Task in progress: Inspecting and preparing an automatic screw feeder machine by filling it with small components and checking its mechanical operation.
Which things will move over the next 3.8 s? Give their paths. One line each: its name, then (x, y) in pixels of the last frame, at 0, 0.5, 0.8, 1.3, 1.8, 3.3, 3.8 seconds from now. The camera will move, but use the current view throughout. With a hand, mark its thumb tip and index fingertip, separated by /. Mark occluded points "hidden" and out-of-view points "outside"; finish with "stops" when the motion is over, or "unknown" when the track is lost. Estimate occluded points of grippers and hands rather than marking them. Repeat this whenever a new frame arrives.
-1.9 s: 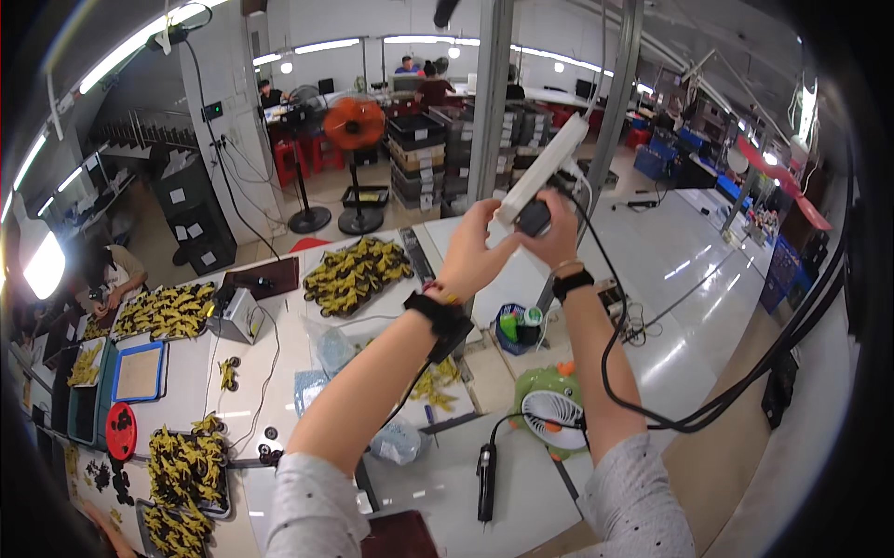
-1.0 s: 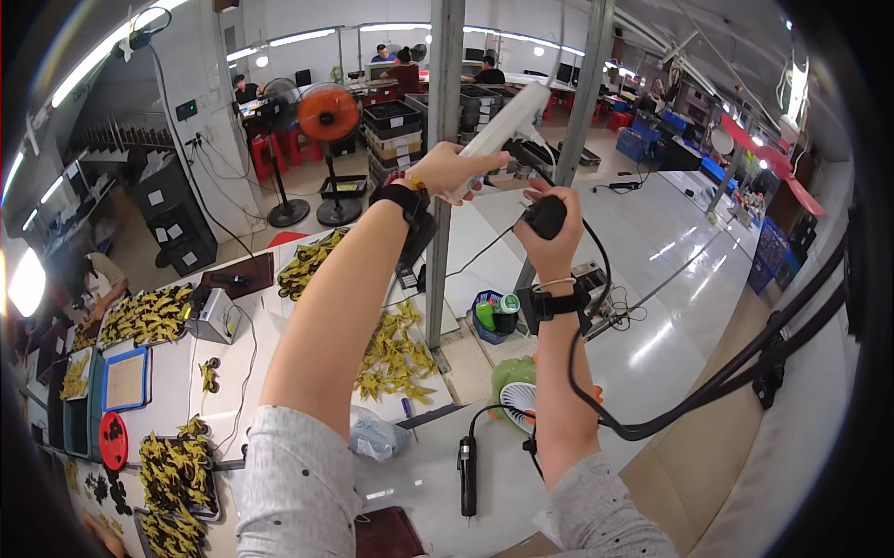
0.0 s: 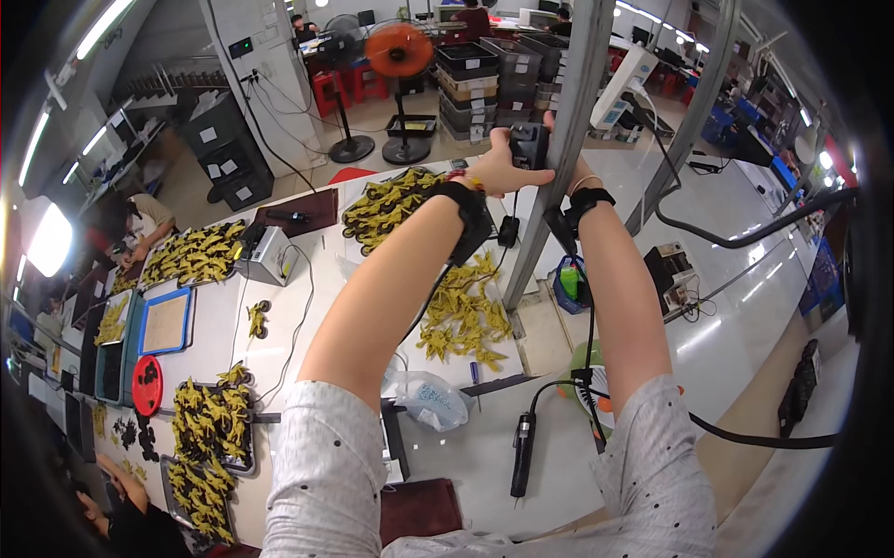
black power adapter: (527, 145) (375, 303) hidden hidden hidden hidden hidden
left hand: (539, 168)/(503, 138) (362, 315)/(287, 252) unknown
right hand: (546, 117)/(517, 129) (533, 264)/(528, 263) (402, 366)/(397, 363) (134, 557)/(99, 520) unknown

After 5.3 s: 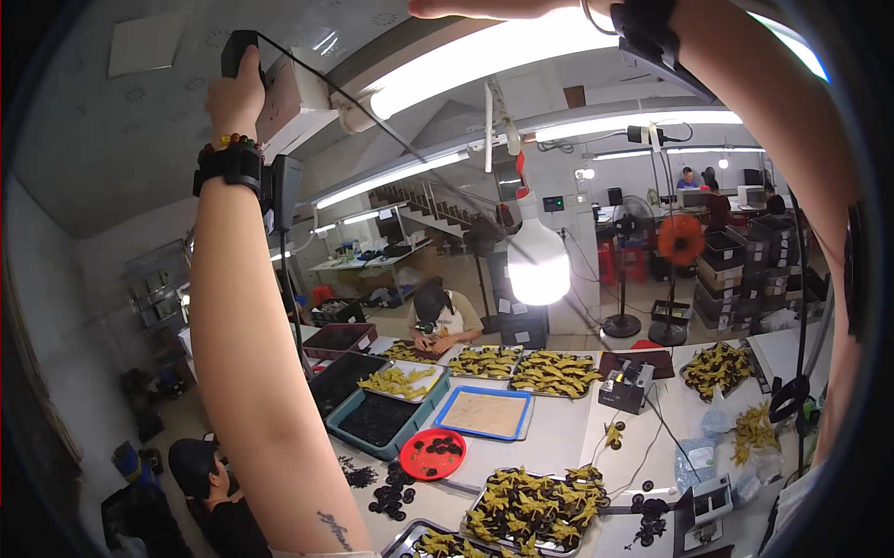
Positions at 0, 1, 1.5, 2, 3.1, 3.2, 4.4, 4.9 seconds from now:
black power adapter: (240, 53) (246, 57) (255, 75) hidden hidden hidden hidden hidden
left hand: (256, 44)/(233, 85) (260, 47)/(235, 90) (245, 74)/(229, 92) (380, 371)/(386, 344) (663, 549)/(655, 541) (663, 549)/(655, 541) (660, 546)/(649, 536) (711, 557)/(704, 540)
right hand: (429, 9)/(479, 8) (508, 69)/(495, 19) unknown

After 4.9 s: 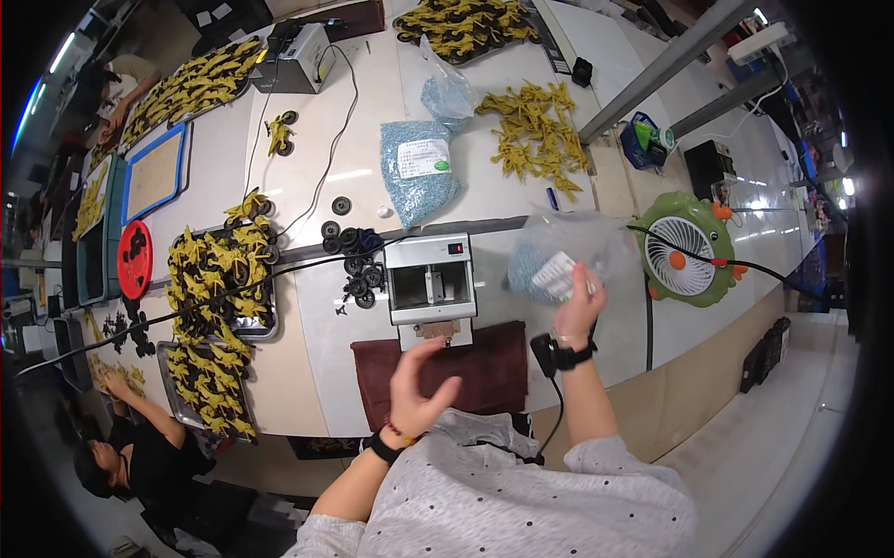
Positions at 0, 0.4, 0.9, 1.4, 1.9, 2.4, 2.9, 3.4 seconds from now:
open clear bag of blue screws: (559, 261) (547, 362) (576, 357) (545, 311) (556, 312) (544, 315) (538, 317) (536, 317)
left hand: (458, 382)/(440, 343) (544, 398)/(533, 329) (555, 381)/(545, 321) (466, 361)/(442, 258) (493, 309)/(483, 293) (465, 306)/(457, 298) (488, 279)/(487, 273) (466, 269)/(475, 266)
right hand: (579, 268)/(569, 270) (589, 394)/(589, 352) (585, 364)/(554, 312) (587, 344)/(575, 302) (584, 346)/(576, 309) (578, 335)/(580, 304) (568, 342)/(582, 304) (576, 345)/(588, 302)

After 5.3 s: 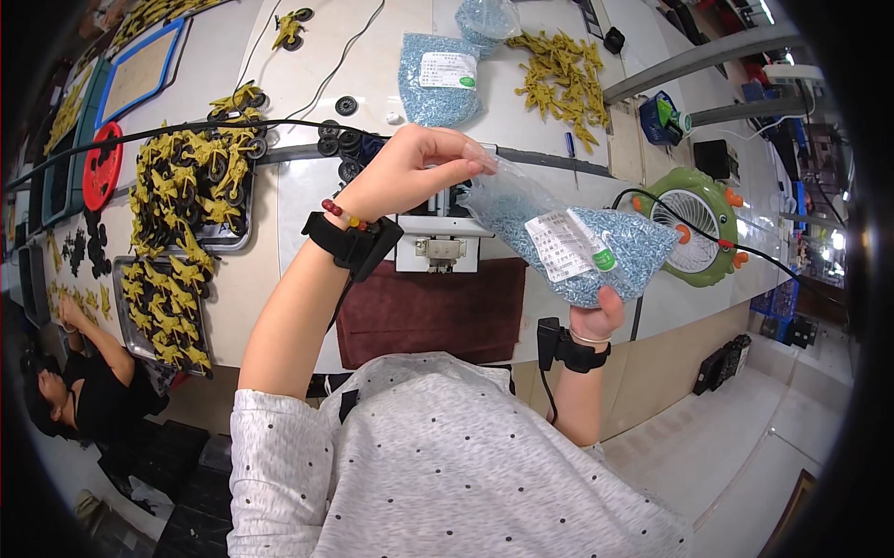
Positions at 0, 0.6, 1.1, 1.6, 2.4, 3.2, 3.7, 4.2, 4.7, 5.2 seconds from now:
white screw feeder machine: (439, 223) (439, 223) (439, 223) (439, 223) (439, 223) (439, 223) (439, 223) (439, 223) (439, 223) (433, 201)
open clear bag of blue screws: (576, 241) (572, 243) (571, 245) (570, 244) (564, 228) (545, 207) (530, 205) (560, 202) (553, 202) (545, 192)
left hand: (479, 166)/(490, 170) (475, 170)/(490, 171) (476, 169)/(488, 173) (478, 167)/(489, 172) (535, 167)/(531, 167) (556, 164)/(547, 166) (552, 150)/(544, 159) (560, 152)/(554, 162) (355, 163)/(366, 165) (397, 206)/(403, 193)

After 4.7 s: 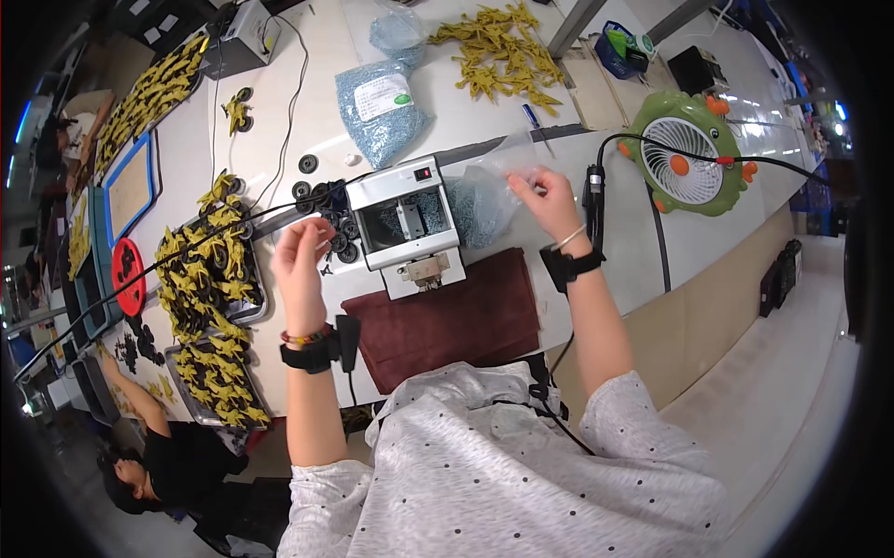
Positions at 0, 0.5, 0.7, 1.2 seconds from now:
white screw feeder machine: (405, 223) (410, 223) (406, 215) (398, 202)
left hand: (312, 224)/(324, 221) (373, 241)/(381, 225) (371, 239)/(380, 225) (370, 232)/(368, 212)
right hand: (512, 180)/(512, 175) (459, 265)/(462, 243) (460, 259)/(460, 236) (453, 242)/(450, 225)

